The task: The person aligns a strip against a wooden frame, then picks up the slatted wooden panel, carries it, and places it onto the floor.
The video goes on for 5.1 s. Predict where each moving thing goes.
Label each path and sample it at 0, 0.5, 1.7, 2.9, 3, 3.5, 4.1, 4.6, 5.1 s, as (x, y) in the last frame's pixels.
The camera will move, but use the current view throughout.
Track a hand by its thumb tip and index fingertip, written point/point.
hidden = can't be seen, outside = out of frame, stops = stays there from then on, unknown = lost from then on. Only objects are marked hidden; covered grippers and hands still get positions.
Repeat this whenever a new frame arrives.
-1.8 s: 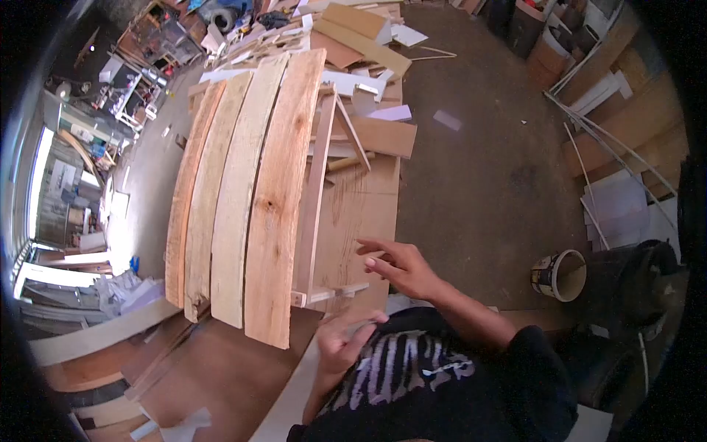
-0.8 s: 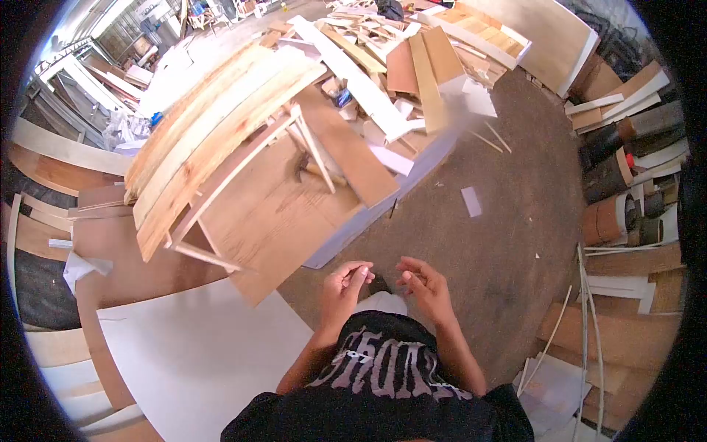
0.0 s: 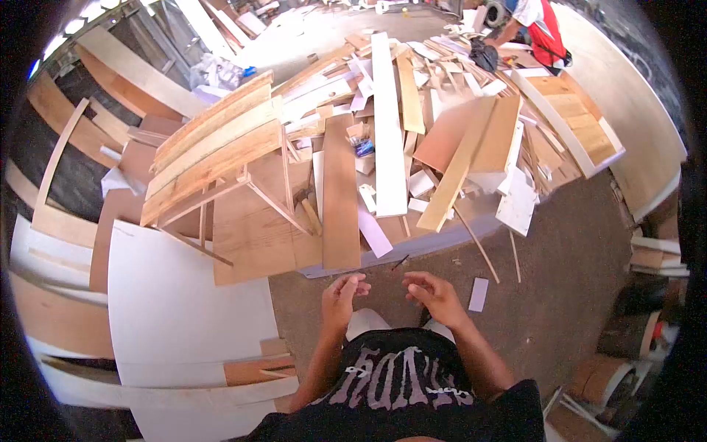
short lilac board: (372, 231) (371, 231) (383, 266) (335, 198) stops
left hand: (352, 277)/(360, 278) (353, 299)/(366, 296) (356, 298)/(362, 292) (361, 214)/(364, 209) (367, 204)/(369, 198) (347, 116)/(351, 118) (344, 111)/(344, 111) (341, 116)/(340, 119) (344, 139)/(350, 138)
right hand: (413, 286)/(409, 275) (383, 250)/(390, 247) (397, 299)/(395, 301) (387, 208)/(398, 197) (390, 186)/(399, 176) (366, 117)/(368, 121) (359, 113)/(361, 119) (358, 128)/(365, 131) (368, 137)/(371, 144)

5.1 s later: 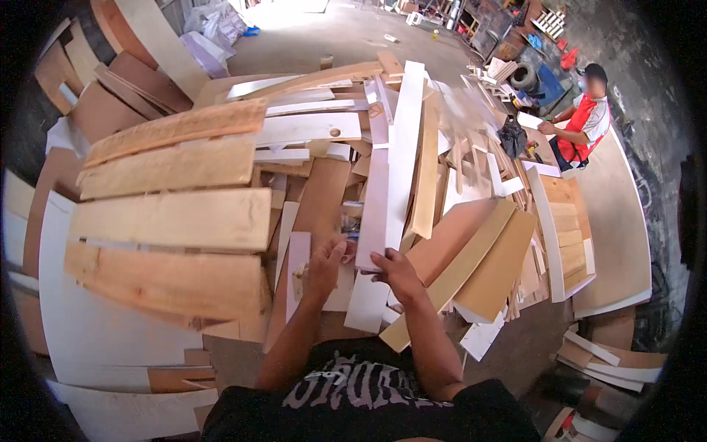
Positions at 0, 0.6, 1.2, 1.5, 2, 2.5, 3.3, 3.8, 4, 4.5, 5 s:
long lilac strip: (373, 210) (395, 326) (246, 382) (199, 342) (201, 309) (209, 302) (204, 304) (198, 299) (199, 299) (202, 300) (205, 302)
left hand: (340, 243)/(348, 240) (357, 374)/(355, 351) (190, 401)/(198, 391) (149, 354)/(159, 347) (149, 311)/(158, 309) (168, 309)/(172, 311) (133, 294)/(135, 296) (129, 286)/(133, 286) (133, 287)/(135, 286) (134, 290)/(135, 287) (135, 292)/(137, 289)
right hand: (373, 253)/(371, 254) (423, 433)/(425, 420) (343, 423)/(344, 415) (263, 377)/(267, 369) (253, 335)/(259, 324) (259, 320)/(271, 311) (248, 322)/(263, 311) (238, 320)/(254, 309) (241, 319)/(256, 309) stops

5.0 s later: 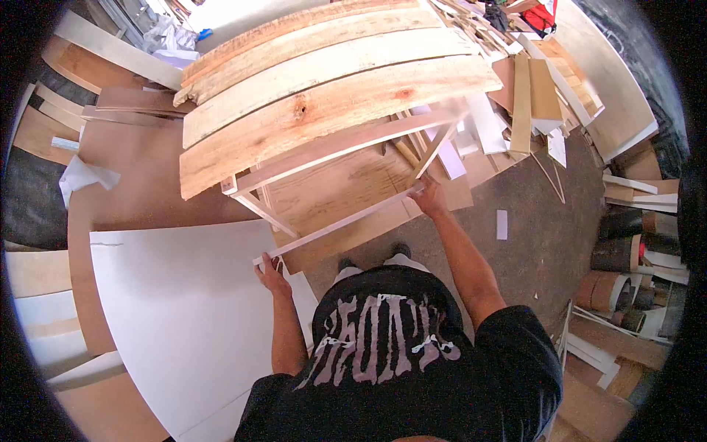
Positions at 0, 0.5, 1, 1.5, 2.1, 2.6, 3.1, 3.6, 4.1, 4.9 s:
left hand: (264, 254)/(258, 257) (262, 262)/(263, 261) (278, 266)/(262, 273) (273, 229)/(244, 221) (255, 210)/(258, 199) (257, 211)/(259, 204) (297, 268)/(289, 263) (298, 247)/(295, 241) (394, 230)/(395, 227) (515, 183)/(512, 183)
right hand: (409, 193)/(418, 175) (411, 199)/(425, 184) (423, 223)/(433, 208) (436, 154)/(451, 135) (431, 142)/(441, 121) (433, 145)/(437, 140) (418, 220)/(429, 205) (414, 195)/(422, 184) (474, 218)/(473, 213) (543, 207)/(541, 204)

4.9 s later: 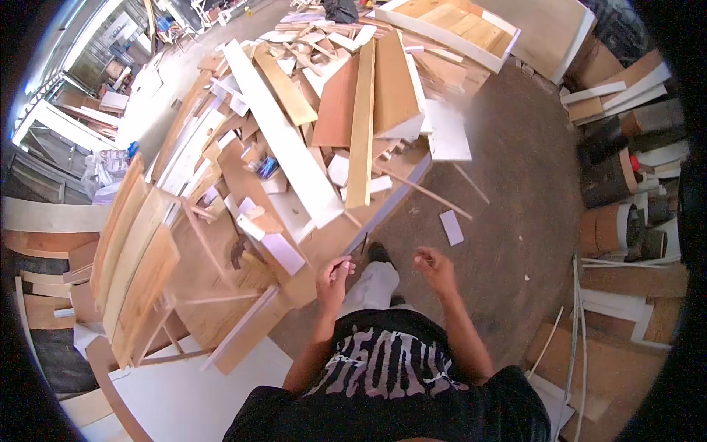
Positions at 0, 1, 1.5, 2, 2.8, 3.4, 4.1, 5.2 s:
left hand: (346, 263)/(348, 259) (410, 186)/(409, 183) (409, 237)/(407, 233) (367, 372)/(365, 365) (232, 423)/(232, 421) (177, 344)/(180, 339) (187, 341)/(190, 333) (132, 267)/(134, 263)
right hand: (417, 261)/(419, 252) (435, 162)/(430, 159) (422, 204)/(414, 201) (371, 350)/(363, 344) (221, 405)/(216, 390) (226, 350)/(230, 348) (230, 367)/(237, 364) (164, 332)/(171, 332)

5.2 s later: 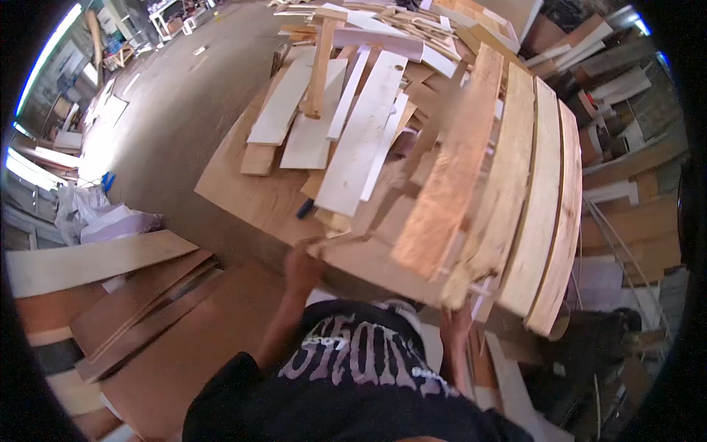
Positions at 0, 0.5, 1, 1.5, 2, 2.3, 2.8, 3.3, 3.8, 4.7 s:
narrow white strip: (348, 94) (348, 94) (348, 94) (348, 94) (352, 85) (346, 103) (383, 147) (370, 130) (394, 126) (374, 158)
white laminate slat: (384, 147) (384, 147) (384, 147) (384, 147) (384, 147) (384, 147) (384, 147) (384, 147) (388, 122) (369, 168)
left hand: (320, 251)/(317, 244) (251, 310)/(249, 306) (260, 316)/(258, 312) (282, 198)/(286, 192) (269, 199)/(274, 194) (254, 201)/(259, 200) (325, 196)/(324, 192) (296, 173)/(297, 169) (294, 177)/(294, 178) (292, 194)/(292, 200)
right hand: (438, 305)/(450, 295) (317, 248)/(321, 225) (332, 241)/(342, 220) (324, 205)/(337, 184) (322, 131)/(340, 118) (314, 138)/(336, 132) (342, 192)/(369, 186) (346, 184)/(369, 176) (362, 176)/(383, 171) (331, 227)/(358, 213)

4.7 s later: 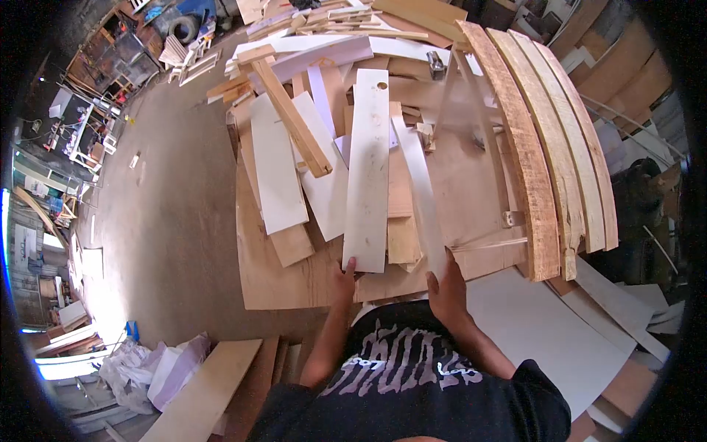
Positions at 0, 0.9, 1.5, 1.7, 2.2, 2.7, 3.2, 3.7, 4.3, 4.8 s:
narrow white strip: (418, 186) (359, 172) (333, 185) stops
white laminate slat: (423, 199) (373, 177) (384, 193) stops
thick lilac strip: (321, 102) (321, 102) (318, 101) (323, 106) (328, 98) (321, 55) (353, 19) (417, 272) (460, 309) (480, 278)
left hand: (352, 259)/(351, 262) (346, 221)/(336, 209) (307, 142)/(300, 134) (313, 147)/(305, 139) (311, 160)/(304, 152) (302, 189)/(298, 184) (322, 215)/(314, 202) (282, 242)/(298, 238) (359, 307)/(359, 298) (385, 299)/(388, 303)
right hand: (432, 275)/(448, 248) (375, 226)/(394, 203) (321, 101)/(328, 93) (317, 109)/(329, 101) (322, 97)/(336, 95) (318, 52)/(334, 44) (333, 46)/(372, 29) (359, 278)/(411, 225) (488, 310)/(496, 307) (486, 267)/(496, 270)

